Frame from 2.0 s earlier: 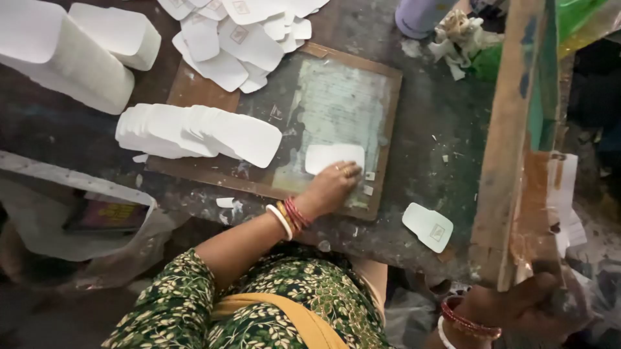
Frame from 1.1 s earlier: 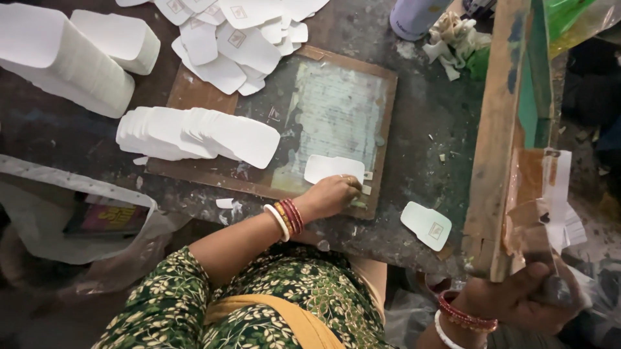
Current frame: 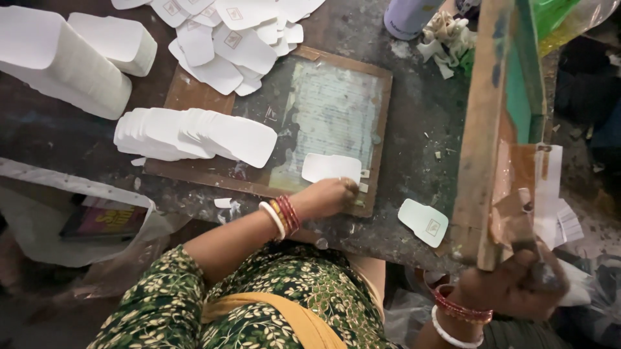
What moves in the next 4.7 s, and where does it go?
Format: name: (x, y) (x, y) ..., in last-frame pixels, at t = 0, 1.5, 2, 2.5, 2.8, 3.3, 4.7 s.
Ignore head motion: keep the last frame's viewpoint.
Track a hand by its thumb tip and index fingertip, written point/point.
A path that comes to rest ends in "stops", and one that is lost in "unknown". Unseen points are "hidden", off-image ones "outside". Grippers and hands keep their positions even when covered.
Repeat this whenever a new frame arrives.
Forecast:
wooden screen-printing frame with green mesh: (506, 126) hidden hidden (528, 139) (524, 141) (514, 129) (426, 148)
small metal squeegee: (519, 233) hidden hidden (551, 254) (549, 255) (533, 235) (348, 196)
white fabric shoe-tongue piece: (332, 169) (344, 178) (247, 7) stops
white fabric shoe-tongue piece: (244, 138) (244, 138) (245, 141) (319, 162) (328, 169) (334, 163) (311, 163)
left hand: (354, 203)/(355, 202) (318, 168)/(312, 158) (271, 171)/(267, 146) (335, 189)/(344, 179) (342, 199)/(352, 190) (353, 188)/(358, 185) (318, 220)/(302, 209)

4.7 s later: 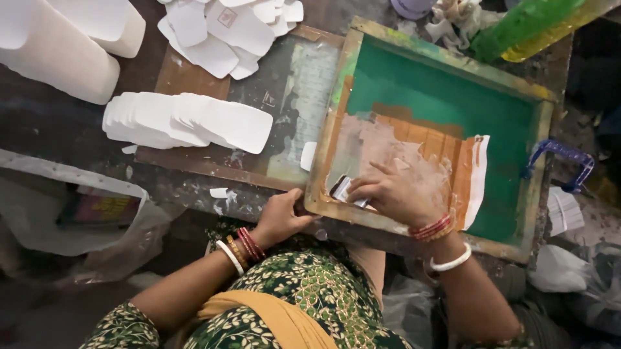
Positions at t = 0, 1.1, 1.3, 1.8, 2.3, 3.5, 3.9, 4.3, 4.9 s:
wooden screen-printing frame with green mesh: (434, 139) (433, 137) (440, 139) (445, 169) stops
small metal squeegee: (349, 191) (438, 181) (402, 196) (386, 220) (374, 228) stops
lavender ink can: (412, 7) (412, 7) (412, 7) (412, 7) outside (412, 176) (402, 192) (400, 190) (388, 155)
long wooden-handled spatula: hidden hidden hidden hidden outside (613, 328) outside (505, 299) (489, 298)
left hand: (317, 217)/(301, 205) (319, 214)/(298, 204) (319, 214)/(296, 202) (371, 136)/(349, 130) outside (371, 192)/(390, 151) (364, 209)/(385, 162) (367, 210)/(392, 178) (362, 173)/(394, 140)
right hand: (367, 199)/(351, 199) (442, 189)/(436, 182) (404, 214)/(401, 203) (386, 237)/(400, 217) (431, 211)/(437, 203) (440, 233)/(449, 225) (453, 294)/(456, 288) (430, 245)/(434, 239) (476, 310)/(484, 310)

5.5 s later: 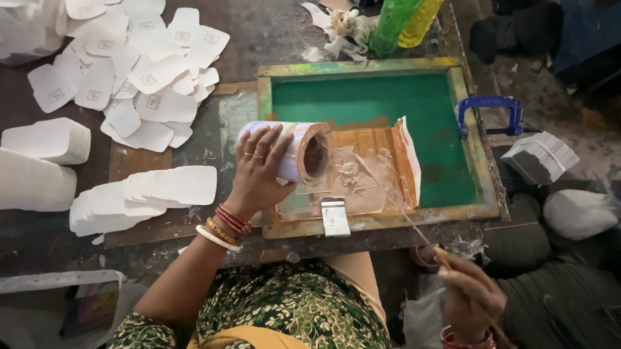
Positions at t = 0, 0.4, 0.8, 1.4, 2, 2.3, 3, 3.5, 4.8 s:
lavender ink can: (286, 152) (293, 152) (295, 148) (325, 141) (304, 16) (291, 12) (301, 19) stops
long wooden-handled spatula: (432, 247) (390, 234) (453, 234) (463, 169) hidden hidden hidden hidden hidden
green plastic bottle with blue cap: (393, 25) (393, 25) (393, 25) (393, 25) (393, 25) (393, 25) (418, 42) (326, 102) (401, 49)
left hand: (295, 176)/(289, 135) (299, 178)/(294, 135) (302, 175)/(300, 133) (332, 168)/(323, 115) (322, 13)/outside (315, 13)/outside (418, 51)/(414, 23) (345, 136)/(367, 132) (395, 80)/(402, 21)
right hand: (447, 269)/(444, 269) (398, 254)/(391, 251) (482, 271)/(472, 266) (494, 171)/(500, 169) (454, 188)/(465, 180) (461, 194)/(466, 187) (468, 193)/(470, 189) (467, 191)/(467, 186) (469, 185)/(469, 181)

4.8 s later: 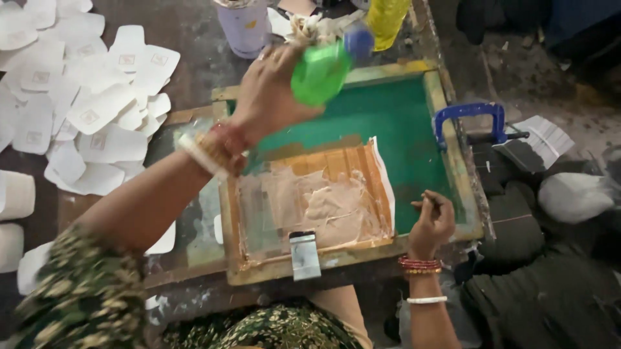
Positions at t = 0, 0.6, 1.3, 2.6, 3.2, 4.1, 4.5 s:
wooden screen-printing frame with green mesh: (344, 167) (344, 167) (344, 167) (307, 133) (313, 141) stops
small metal squeegee: (305, 255) (305, 255) (304, 228) (337, 189) (297, 170) (294, 204) (290, 163)
green plastic bottle with blue cap: (325, 68) (334, 7) stops
left hand: (320, 105)/(310, 44) (349, 55)/(326, 25) (260, 274)/(228, 244) (255, 260)/(228, 227) (259, 258)/(241, 239) (267, 256)/(240, 239) (266, 258)/(241, 240)
right hand: (429, 198)/(428, 193) (431, 192)/(431, 188) (313, 238)/(298, 222) (342, 196)/(339, 186) (300, 169)/(299, 162) (310, 210)/(297, 199) (298, 161)/(294, 155)

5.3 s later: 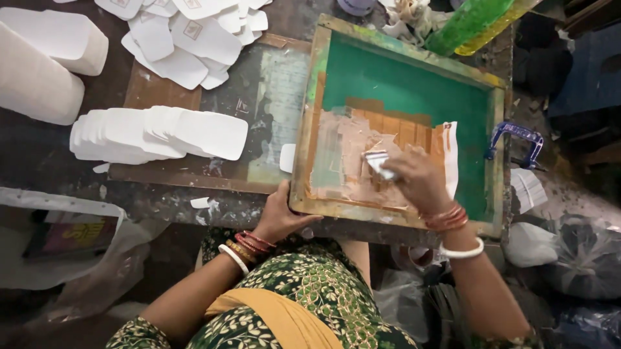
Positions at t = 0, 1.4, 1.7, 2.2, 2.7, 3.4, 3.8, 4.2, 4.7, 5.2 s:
small metal squeegee: (380, 164) (380, 158) (392, 178) (403, 195) (390, 163) (385, 163) (384, 147) (405, 193) (391, 161) (397, 177)
right hand: (390, 176)/(382, 166) (387, 167)/(393, 151) (400, 181)/(396, 173) (415, 195)/(402, 201) (391, 169)/(385, 163) (389, 163)/(388, 159) (391, 155)/(387, 151) (415, 193)/(406, 201) (401, 164)/(392, 161) (397, 176)/(414, 155)

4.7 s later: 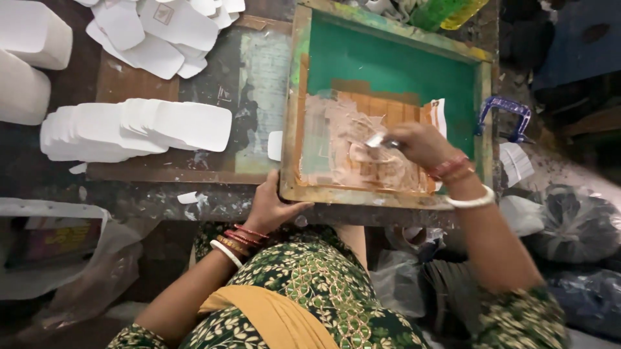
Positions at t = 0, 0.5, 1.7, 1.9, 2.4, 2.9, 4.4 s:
wooden screen-printing frame with green mesh: (390, 107) (390, 104) (392, 104) (390, 99) (391, 111) (390, 112) (390, 121)
small metal squeegee: (382, 142) (389, 158) (398, 150) (430, 168) (337, 122) (325, 183) (342, 205)
left hand: (310, 204)/(286, 178) (316, 207)/(291, 181) (314, 206)/(290, 180) (314, 206)/(288, 179) (313, 206)/(290, 179) (311, 204)/(293, 174) (304, 223)/(283, 205)
right hand: (392, 144)/(383, 141) (389, 157)/(405, 134) (409, 154)/(396, 152) (438, 178)/(422, 168) (337, 125)/(340, 117) (334, 200)/(326, 184) (339, 202)/(340, 193)

